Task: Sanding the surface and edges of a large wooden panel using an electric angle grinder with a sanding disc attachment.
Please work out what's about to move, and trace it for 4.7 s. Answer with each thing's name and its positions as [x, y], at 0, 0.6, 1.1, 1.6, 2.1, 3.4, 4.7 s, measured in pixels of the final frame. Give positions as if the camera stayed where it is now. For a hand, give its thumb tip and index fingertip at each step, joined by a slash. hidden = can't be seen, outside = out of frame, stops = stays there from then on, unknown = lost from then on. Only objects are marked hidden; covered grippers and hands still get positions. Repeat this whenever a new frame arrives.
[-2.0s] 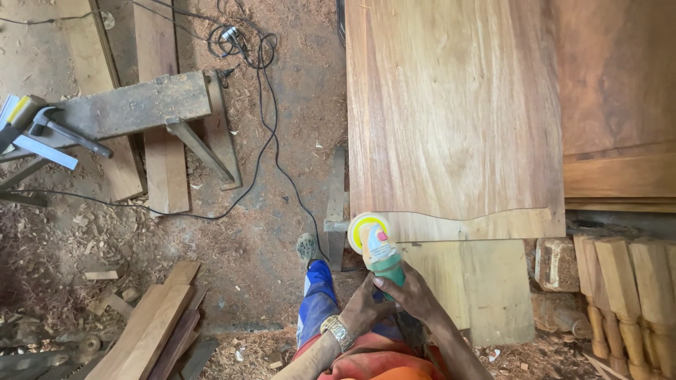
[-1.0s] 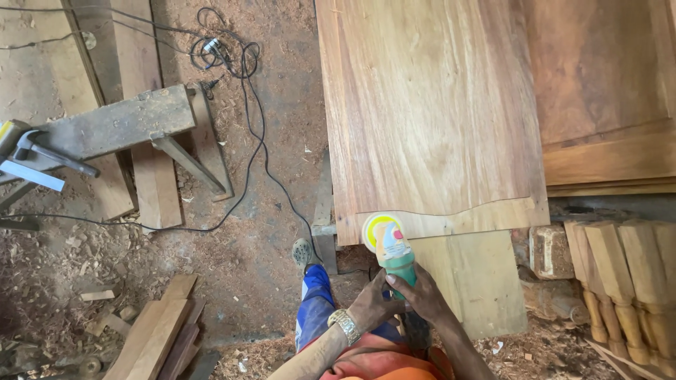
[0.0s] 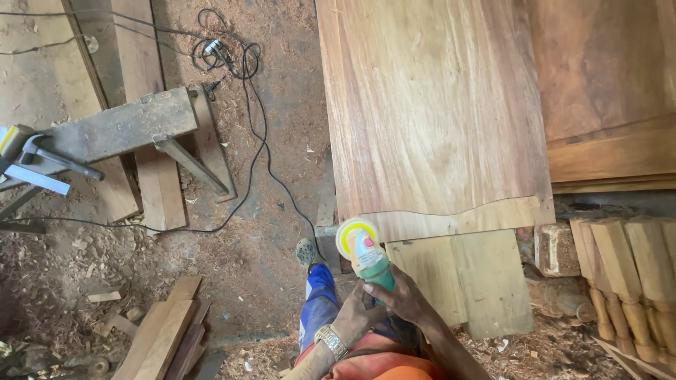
green angle grinder with sanding disc: [370, 260] [404, 256] [422, 256] [390, 255] [402, 255] [386, 255] [446, 262]
left hand: [389, 309]/[380, 275] [417, 305]/[411, 272] [431, 306]/[420, 265] [407, 304]/[401, 270] [413, 304]/[408, 268] [401, 305]/[397, 274] [450, 311]/[435, 275]
right hand: [370, 286]/[372, 266] [403, 279]/[402, 265] [418, 278]/[417, 267] [389, 278]/[390, 261] [399, 275]/[399, 265] [382, 276]/[382, 264] [437, 283]/[438, 271]

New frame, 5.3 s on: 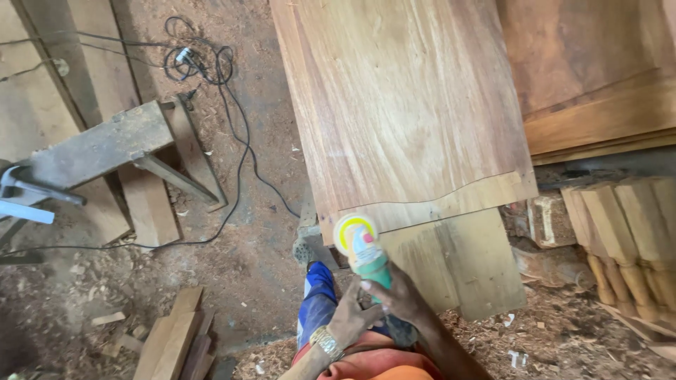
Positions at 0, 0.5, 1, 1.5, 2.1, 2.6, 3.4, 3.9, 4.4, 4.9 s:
green angle grinder with sanding disc: [368, 258] [391, 253] [427, 248] [459, 246] [497, 265] [462, 265] [444, 244] [457, 243] [474, 238] [491, 230]
left hand: [387, 310]/[375, 274] [409, 301]/[400, 268] [443, 298]/[431, 265] [475, 294]/[460, 261] [517, 320]/[496, 271] [493, 319]/[471, 274] [478, 290]/[456, 261] [496, 285]/[469, 251] [514, 277]/[484, 248] [530, 270]/[499, 241]
right hand: [366, 283]/[366, 258] [390, 277]/[394, 251] [421, 278]/[423, 256] [456, 268]/[456, 251] [493, 284]/[488, 268] [466, 292]/[459, 267] [454, 272]/[445, 250] [465, 267]/[456, 249] [486, 260]/[473, 237] [502, 251]/[487, 233]

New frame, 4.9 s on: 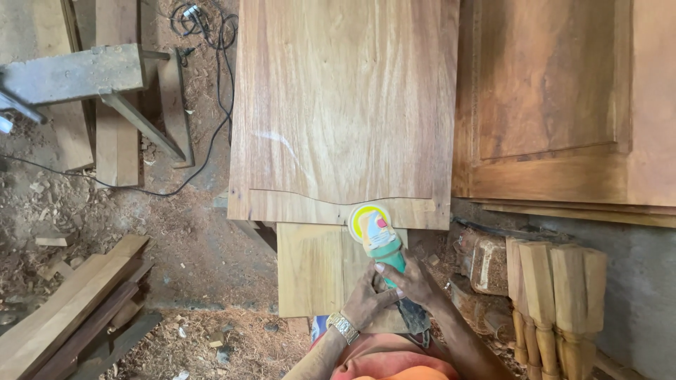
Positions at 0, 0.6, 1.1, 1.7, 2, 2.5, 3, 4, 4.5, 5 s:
green angle grinder with sanding disc: [381, 244] [411, 242] [437, 245] [427, 244] [406, 241] [373, 246] [370, 247] [444, 247] [461, 252] [429, 248]
left hand: [400, 291]/[389, 257] [426, 290]/[414, 253] [444, 297]/[436, 258] [436, 292]/[427, 254] [419, 290]/[409, 258] [389, 294]/[381, 264] [384, 296]/[377, 261] [451, 298]/[443, 257] [463, 303]/[455, 255] [436, 297]/[428, 260]
right hand: [380, 265]/[379, 246] [408, 262]/[406, 248] [430, 265]/[429, 253] [420, 260]/[418, 248] [402, 261]/[400, 246] [367, 266]/[371, 240] [365, 269]/[374, 240] [438, 268]/[436, 255] [452, 268]/[453, 254] [422, 265]/[422, 251]

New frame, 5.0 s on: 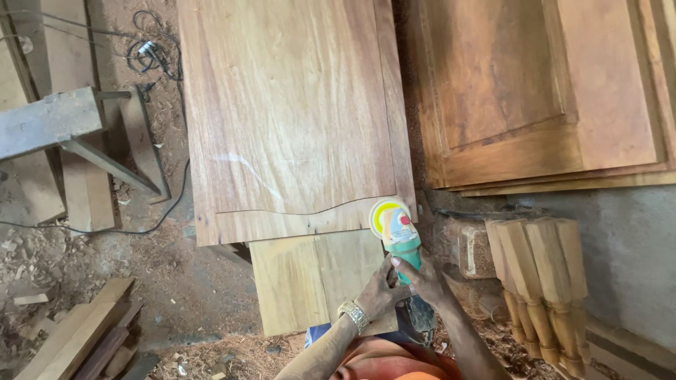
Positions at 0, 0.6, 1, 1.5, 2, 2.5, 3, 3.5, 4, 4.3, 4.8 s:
green angle grinder with sanding disc: [401, 242] [360, 247] [338, 254] [329, 254] [361, 249] [390, 246] [377, 245] [362, 244] [380, 239] [391, 238] [417, 236]
left hand: [414, 289]/[403, 254] [379, 292]/[371, 270] [359, 298]/[352, 274] [348, 298]/[342, 274] [378, 294]/[371, 268] [404, 294]/[396, 265] [395, 299]/[385, 265] [388, 285]/[373, 257] [404, 280]/[393, 257] [416, 278]/[405, 258] [440, 279]/[427, 249]
right hand: [397, 260]/[397, 246] [358, 268]/[358, 255] [334, 274]/[339, 249] [325, 277]/[334, 249] [357, 270]/[359, 254] [384, 266]/[385, 254] [374, 271]/[373, 261] [363, 265]/[361, 239] [380, 260]/[382, 238] [392, 259]/[390, 242] [416, 257]/[414, 240]

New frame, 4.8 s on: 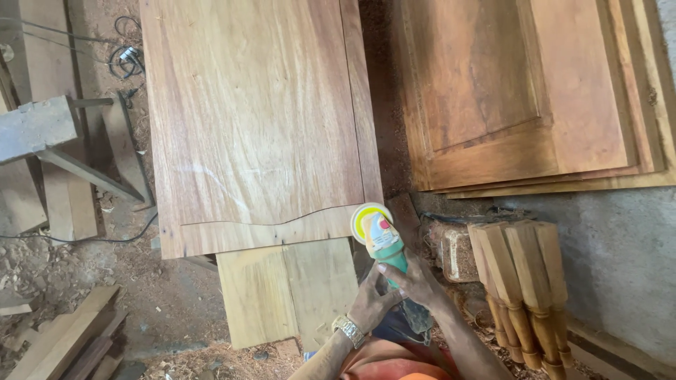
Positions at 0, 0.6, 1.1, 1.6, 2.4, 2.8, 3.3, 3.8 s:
green angle grinder with sanding disc: [384, 246] [413, 246] [362, 254] [382, 252] [399, 245] [382, 247] [351, 252] [354, 248]
left hand: [405, 291]/[394, 260] [427, 298]/[409, 254] [387, 302]/[369, 268] [402, 300]/[390, 268] [416, 293]/[402, 255] [403, 294]/[392, 266] [376, 294]/[369, 273] [376, 289]/[368, 270]
right hand: [383, 268]/[383, 250] [408, 269]/[407, 252] [364, 279]/[363, 263] [380, 275]/[383, 255] [396, 266]/[396, 251] [380, 269]/[381, 254] [349, 276]/[352, 254] [352, 268]/[354, 251]

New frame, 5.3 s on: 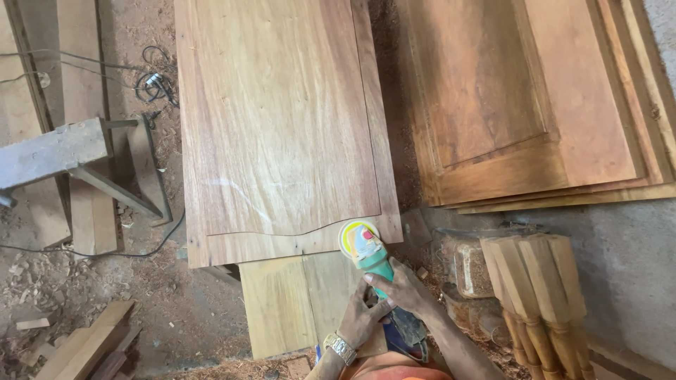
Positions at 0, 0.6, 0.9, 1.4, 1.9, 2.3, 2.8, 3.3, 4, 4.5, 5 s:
green angle grinder with sanding disc: [371, 259] [358, 261] [377, 258] [401, 261] [420, 261] [402, 258] [375, 259] [344, 267] [348, 268] [384, 259] [412, 257]
left hand: [393, 300]/[383, 278] [379, 304]/[369, 283] [397, 302]/[387, 279] [422, 305]/[411, 273] [435, 310]/[420, 269] [420, 305]/[405, 268] [396, 304]/[387, 277] [369, 308]/[360, 285] [372, 309]/[361, 282] [405, 304]/[395, 278] [431, 305]/[419, 272]
right hand: [368, 277]/[370, 263] [353, 281]/[358, 266] [375, 279]/[376, 263] [398, 280]/[397, 267] [416, 280]/[416, 265] [399, 277]/[396, 265] [373, 279]/[375, 264] [341, 288]/[344, 265] [344, 289]/[349, 264] [382, 279]/[384, 263] [408, 277]/[408, 262]

